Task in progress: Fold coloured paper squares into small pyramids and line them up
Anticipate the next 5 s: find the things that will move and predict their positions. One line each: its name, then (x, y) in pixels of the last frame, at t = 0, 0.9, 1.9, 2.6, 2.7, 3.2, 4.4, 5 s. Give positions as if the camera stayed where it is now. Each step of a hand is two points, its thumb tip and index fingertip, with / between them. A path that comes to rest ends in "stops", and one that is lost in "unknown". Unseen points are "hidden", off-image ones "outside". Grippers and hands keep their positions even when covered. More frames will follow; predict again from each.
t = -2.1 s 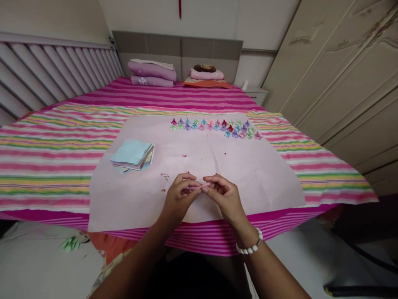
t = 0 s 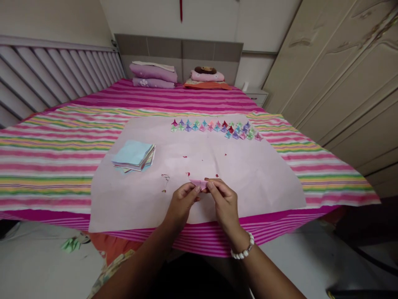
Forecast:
pink folded paper pyramid: (200, 184) (201, 189) (203, 188) (201, 184) (200, 182) (200, 184) (201, 195) (202, 190)
left hand: (201, 186)/(202, 186) (197, 188)/(195, 188) (197, 188)/(203, 188) (200, 185)/(203, 189) (199, 184)/(202, 186) (201, 183)/(196, 175) (203, 184)/(199, 195) (203, 181)/(199, 188)
right hand: (209, 183)/(203, 184) (204, 187)/(203, 188) (206, 186)/(203, 182) (207, 181)/(202, 182) (204, 185)/(201, 184) (199, 189)/(201, 194) (202, 188)/(207, 201) (205, 186)/(207, 188)

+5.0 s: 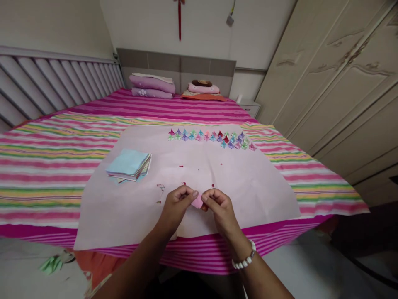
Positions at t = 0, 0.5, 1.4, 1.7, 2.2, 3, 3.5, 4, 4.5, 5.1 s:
left hand: (198, 192)/(195, 200) (197, 197)/(196, 196) (197, 201)/(191, 200) (196, 200)/(190, 199) (195, 199)/(193, 198) (189, 200)/(192, 199) (196, 201)/(192, 200) (196, 199)/(193, 191) (196, 200)/(196, 200) (193, 194)/(196, 200)
right hand: (201, 197)/(203, 200) (198, 199)/(204, 193) (197, 201)/(201, 196) (195, 203)/(199, 196) (195, 202)/(198, 198) (197, 201)/(197, 199) (197, 200)/(195, 198) (195, 200)/(198, 185) (195, 199)/(198, 199) (194, 193)/(197, 195)

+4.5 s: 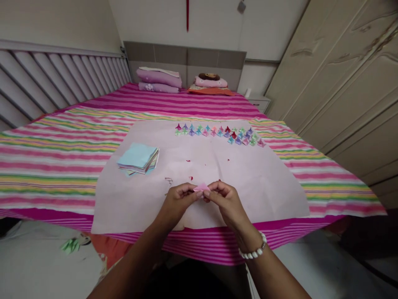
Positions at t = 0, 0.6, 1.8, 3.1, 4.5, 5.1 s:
pink folded paper pyramid: (201, 189) (203, 189) (208, 191) (205, 190) (203, 200) (199, 190)
left hand: (205, 193)/(204, 193) (202, 188)/(204, 193) (201, 194)/(209, 189) (201, 193)/(208, 189) (201, 196)/(194, 205) (199, 185)/(194, 195)

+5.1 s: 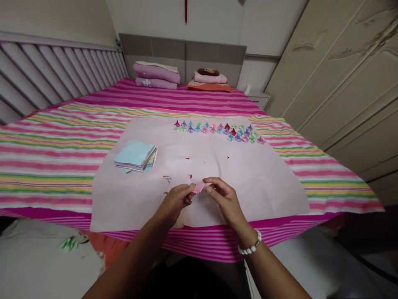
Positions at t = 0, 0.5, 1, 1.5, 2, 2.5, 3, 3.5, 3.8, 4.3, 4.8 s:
pink folded paper pyramid: (198, 189) (202, 180) (203, 173) (203, 174) (203, 174) (203, 174) (203, 175) (204, 174) (203, 174) (205, 168) (222, 143)
left hand: (199, 184)/(193, 194) (198, 176)/(197, 179) (201, 173)/(203, 174) (200, 174)/(201, 173) (198, 174)/(198, 172) (195, 176)/(201, 174) (199, 177)/(202, 174) (199, 175)/(203, 175) (199, 174)/(203, 175) (190, 163)/(191, 161) (184, 166)/(183, 160)
right hand: (206, 187)/(204, 184) (207, 179)/(207, 180) (205, 173)/(204, 173) (207, 174)/(205, 176) (209, 176)/(207, 175) (210, 177)/(206, 176) (209, 177)/(206, 175) (208, 180)/(204, 178) (207, 181)/(202, 179) (212, 173)/(208, 175) (226, 148)/(222, 147)

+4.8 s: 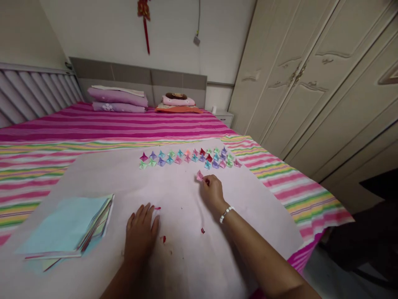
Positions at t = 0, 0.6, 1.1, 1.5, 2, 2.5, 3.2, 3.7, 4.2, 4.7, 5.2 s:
pink folded paper pyramid: (200, 177) (198, 167) stops
left hand: (155, 218)/(154, 207) (156, 220)/(156, 209) (157, 219)/(157, 208) (124, 222)/(127, 211) (89, 234)/(75, 222) (89, 239)/(74, 224) (71, 234)/(76, 224) (65, 231)/(75, 226) (60, 230)/(70, 232) (79, 249)/(73, 227) (71, 244)/(69, 234)
right hand: (205, 181)/(201, 182) (203, 170)/(200, 170) (171, 224)/(167, 218) (173, 232)/(170, 228) (173, 229)/(171, 232) stops

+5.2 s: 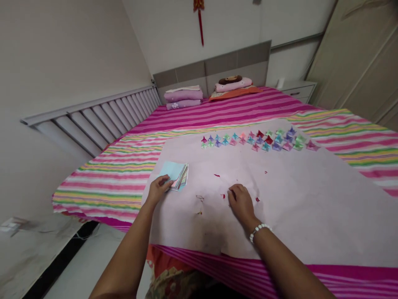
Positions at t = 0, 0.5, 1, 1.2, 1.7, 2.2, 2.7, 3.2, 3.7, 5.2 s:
light blue paper square: (172, 172) (150, 165) (192, 180) (211, 193) (232, 200) (229, 205) (218, 206) (220, 208) (226, 202) (241, 220)
left hand: (174, 180)/(171, 178) (143, 168)/(148, 170) (174, 179)/(175, 180) (195, 186)/(196, 189) (213, 210)/(208, 195) (220, 202)/(225, 201) (224, 206)/(223, 199) (226, 213)/(229, 204) (233, 217)/(236, 214) (232, 216)/(232, 214)
right hand: (231, 191)/(228, 193) (231, 191)/(228, 193) (229, 192)/(229, 190) (233, 198)/(232, 185) (243, 211)/(245, 212) (244, 215)/(245, 201) (240, 234)/(247, 202) (243, 231)/(235, 225) (238, 220)/(244, 216) (237, 217)/(245, 197)

